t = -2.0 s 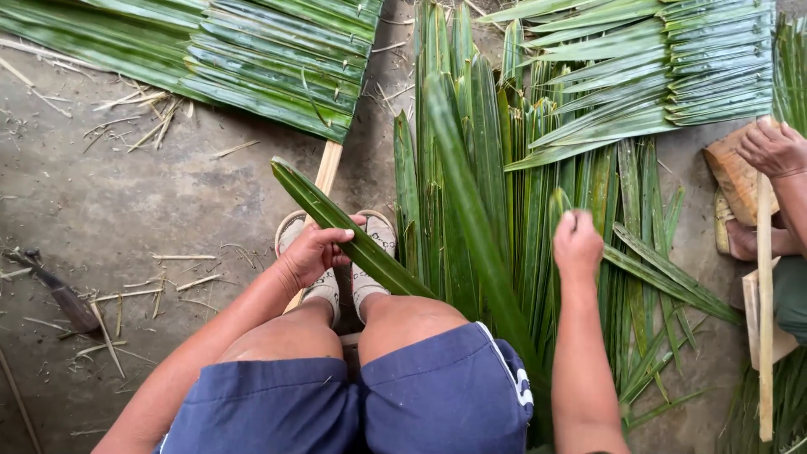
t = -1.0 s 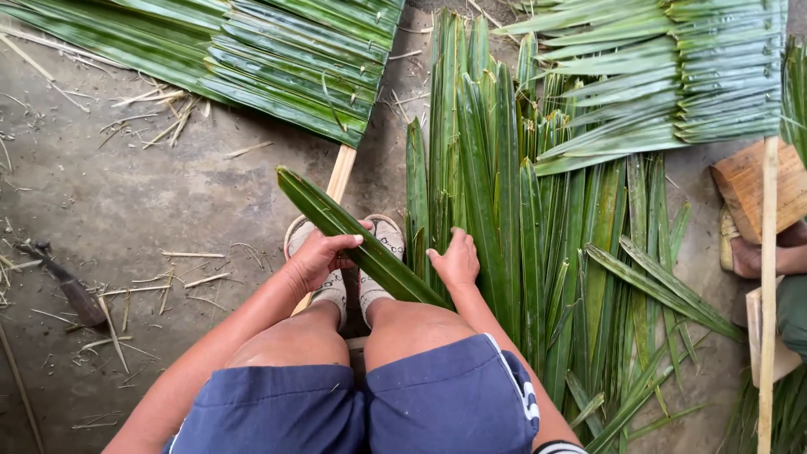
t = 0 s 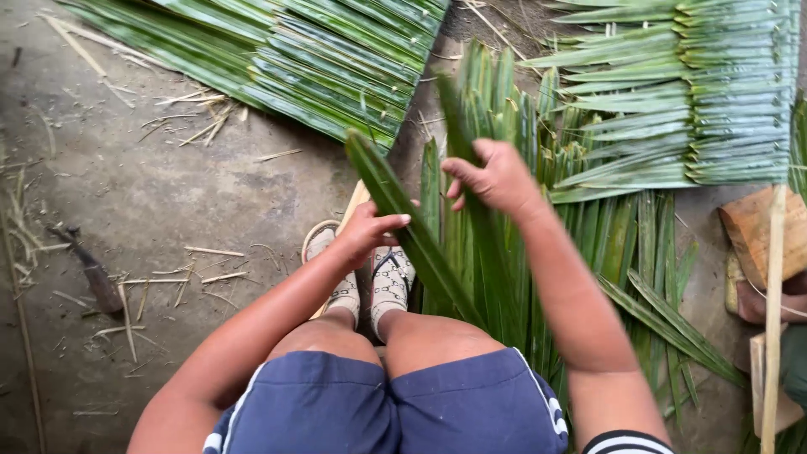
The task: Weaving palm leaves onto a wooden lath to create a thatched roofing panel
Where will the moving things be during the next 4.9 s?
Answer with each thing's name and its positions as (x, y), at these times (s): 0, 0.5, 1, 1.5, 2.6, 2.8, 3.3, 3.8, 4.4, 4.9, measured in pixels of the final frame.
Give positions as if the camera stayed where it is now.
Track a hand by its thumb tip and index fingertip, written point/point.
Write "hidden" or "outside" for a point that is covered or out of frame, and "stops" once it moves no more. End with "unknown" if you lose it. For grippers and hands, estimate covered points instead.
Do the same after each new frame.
long green palm leaf: (416, 237) (406, 219) (403, 227) (401, 230) (345, 208) (367, 218) (398, 192) (391, 180) (395, 179) (386, 179)
long green palm leaf: (482, 214) (423, 235) (415, 238) (410, 238) (350, 196) (373, 212) (401, 189) (394, 177) (396, 176) (388, 176)
long green palm leaf: hidden hidden hidden hidden (528, 216) (552, 263) (553, 285) stops
left hand: (414, 219)/(413, 207) (411, 211)/(405, 203) (408, 211)/(400, 208) (400, 210)/(392, 207) (170, 142)/(162, 138) (225, 154)/(214, 152) (305, 161)/(295, 166) (308, 140)/(299, 144) (309, 145)/(304, 148) (312, 138)/(305, 144)
right hand: (440, 166)/(459, 176) (412, 183)/(413, 162) (401, 193)/(407, 180) (404, 221)/(410, 208) (597, 335)/(602, 332) (629, 312)/(614, 317) (460, 188)/(454, 173) (374, 192)/(375, 168) stops

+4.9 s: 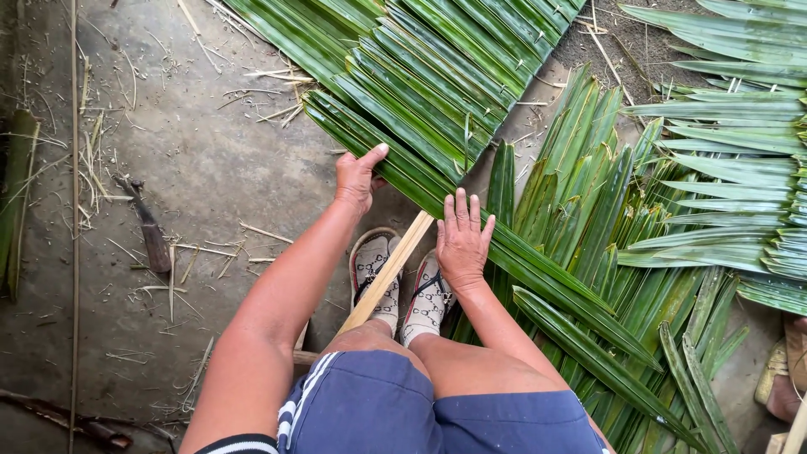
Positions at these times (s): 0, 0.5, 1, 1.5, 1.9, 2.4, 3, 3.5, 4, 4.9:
long green palm leaf: (454, 208) (452, 207) (452, 208) (453, 208) (453, 209) (448, 205) (438, 193) (388, 157) (383, 161) (372, 176)
long green palm leaf: (456, 206) (454, 205) (454, 205) (455, 205) (455, 207) (451, 203) (441, 189) (392, 151) (387, 154) (375, 170)
left hand: (386, 147)/(376, 149) (438, 184)/(423, 183) (440, 181)/(424, 180) (437, 190)/(423, 188) (437, 190)/(423, 188) (436, 189)/(423, 191) (446, 189)/(423, 204) (371, 135)/(350, 135) (367, 128)/(358, 138) (350, 158)/(345, 161)
right hand: (439, 223)/(448, 198) (438, 222)/(449, 195) (439, 222)/(443, 197) (443, 226)/(448, 201) (442, 233)/(450, 206) (438, 212)/(452, 197) (451, 185)/(454, 189) (454, 188)/(454, 186) (452, 188)/(452, 186) (455, 197)/(449, 194)

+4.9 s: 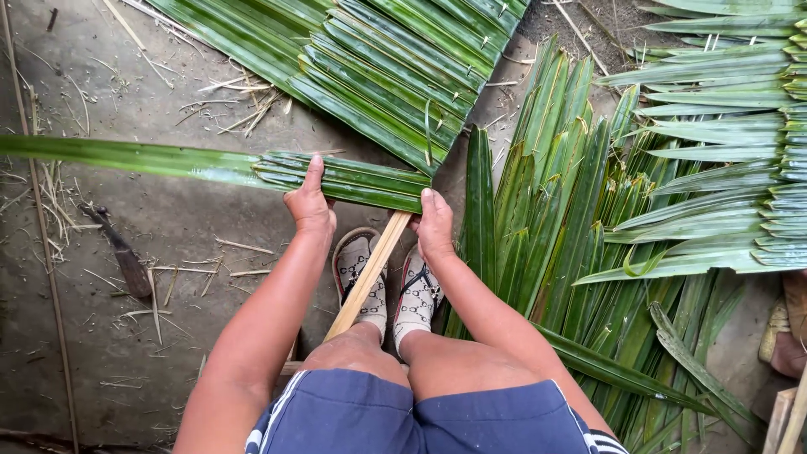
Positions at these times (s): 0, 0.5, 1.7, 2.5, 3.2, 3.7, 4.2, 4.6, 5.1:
long green palm leaf: (340, 179) (345, 155) (347, 147) stops
long green palm leaf: (343, 172) (348, 147) (350, 140) hidden hidden hidden hidden hidden hidden
thin stitching strip: (427, 129) (427, 129) (427, 129) (427, 129) (430, 124) (462, 152) (430, 181) (416, 174) (415, 174)
left hand: (314, 163)/(311, 166) (324, 130)/(318, 137) (330, 123)/(320, 134) (412, 142)/(393, 149) (405, 155)/(391, 162) stops
right hand: (428, 190)/(423, 188) (431, 178)/(426, 176) (437, 170)/(436, 168) (417, 155)/(424, 157) (442, 108)/(442, 106) (452, 140)/(454, 140) (432, 159)/(432, 160) (423, 164)/(425, 164) (424, 164)/(428, 165)

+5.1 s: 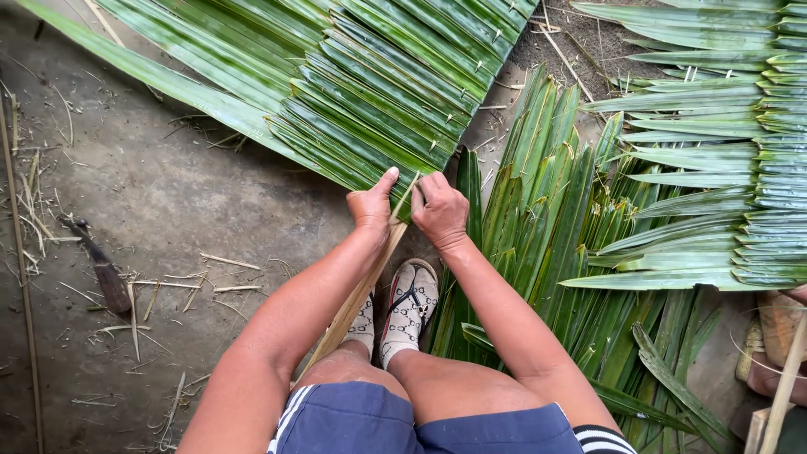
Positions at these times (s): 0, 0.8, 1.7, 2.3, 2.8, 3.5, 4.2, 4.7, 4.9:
thatch panel on wooden lath: (388, 96) (361, 71) (361, 78) (362, 81) (361, 83) (367, 89) (376, 101) (377, 107) (375, 111)
long green palm leaf: (338, 161) (309, 143) (311, 149) (314, 151) (314, 154) (321, 159) (331, 164) stops
thin stitching strip: (406, 197) (416, 138) (413, 158) (413, 162) (410, 164) (405, 185) (398, 215) (389, 229) (356, 258)
left hand: (396, 177)/(382, 182) (393, 143)/(373, 148) (387, 144)/(373, 152) (386, 146)/(373, 154) (390, 146)/(374, 154) (393, 159)/(379, 166) (391, 169)/(378, 179) (398, 187)/(388, 195) (401, 186)/(388, 193)
right hand: (415, 186)/(418, 188) (403, 172)/(407, 162) (378, 212)/(388, 196) (387, 202)/(391, 196) (388, 197)/(388, 194) (399, 198)/(412, 192) (399, 235)/(396, 214) (373, 244)/(367, 239) (366, 258)/(356, 259)

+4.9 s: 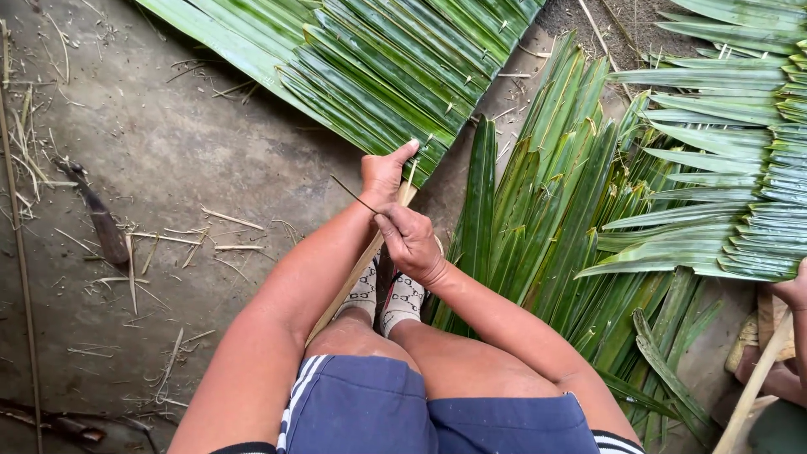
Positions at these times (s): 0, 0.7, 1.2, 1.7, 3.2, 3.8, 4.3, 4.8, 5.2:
thatch panel on wooden lath: (396, 66) (411, 38) (424, 15) (423, 22) stops
long green palm leaf: (345, 126) (354, 119) (354, 95) (383, 76) stops
long green palm leaf: (479, 208) (479, 208) (479, 208) (479, 208) (495, 219) (479, 250) (411, 209) (410, 228) (415, 224)
thin stitching strip: (378, 208) (462, 127) (535, 56) stops
left hand: (417, 149)/(402, 157) (412, 167)/(409, 194) (432, 241)/(410, 237) (402, 232)/(384, 204) (420, 252)/(434, 243) (468, 260)/(471, 233) (227, 86)/(222, 86) (391, 178)/(379, 172) (400, 185)/(391, 179)
right hand: (381, 217)/(371, 217) (432, 210)/(454, 151) (490, 130)/(509, 101) (480, 257)/(478, 246) (482, 244)/(502, 225) (451, 293)/(461, 255) (591, 305)/(583, 290) (528, 230)/(560, 215) (528, 222)/(551, 211)

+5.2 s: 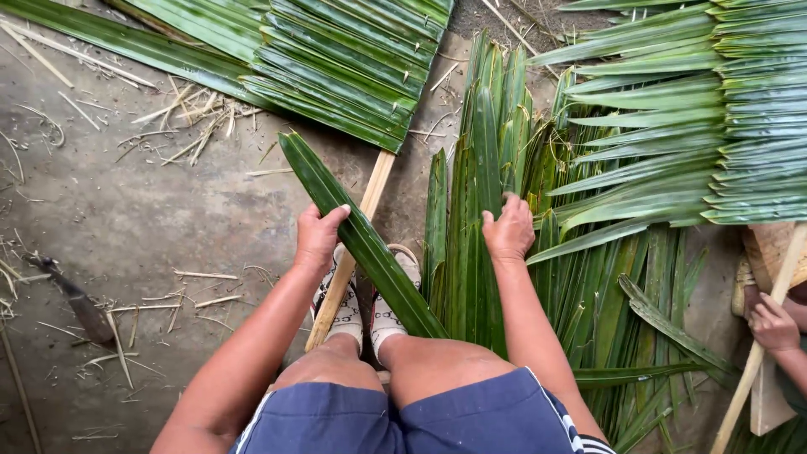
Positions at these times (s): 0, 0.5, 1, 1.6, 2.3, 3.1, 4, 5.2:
long green palm leaf: (363, 242) (370, 240) (388, 225) (380, 230) (390, 206) (405, 181) (408, 182) (308, 148)
long green palm leaf: hidden (570, 176) (400, 227) (392, 228) (397, 200) (409, 175) (412, 176) (312, 141)
left hand: (352, 208)/(343, 205) (358, 206)/(350, 203) (386, 208)/(378, 203) (381, 210)/(372, 206) (308, 167)/(300, 173) (316, 142)/(303, 151) (366, 167)/(355, 175) (369, 162)/(359, 176)
right hand: (486, 215)/(505, 200) (590, 207)/(579, 210) (418, 235)/(426, 237) (408, 237)/(415, 241) (428, 211)/(417, 196) (418, 175)/(410, 163) (421, 177)/(412, 166) (386, 156)/(391, 159)

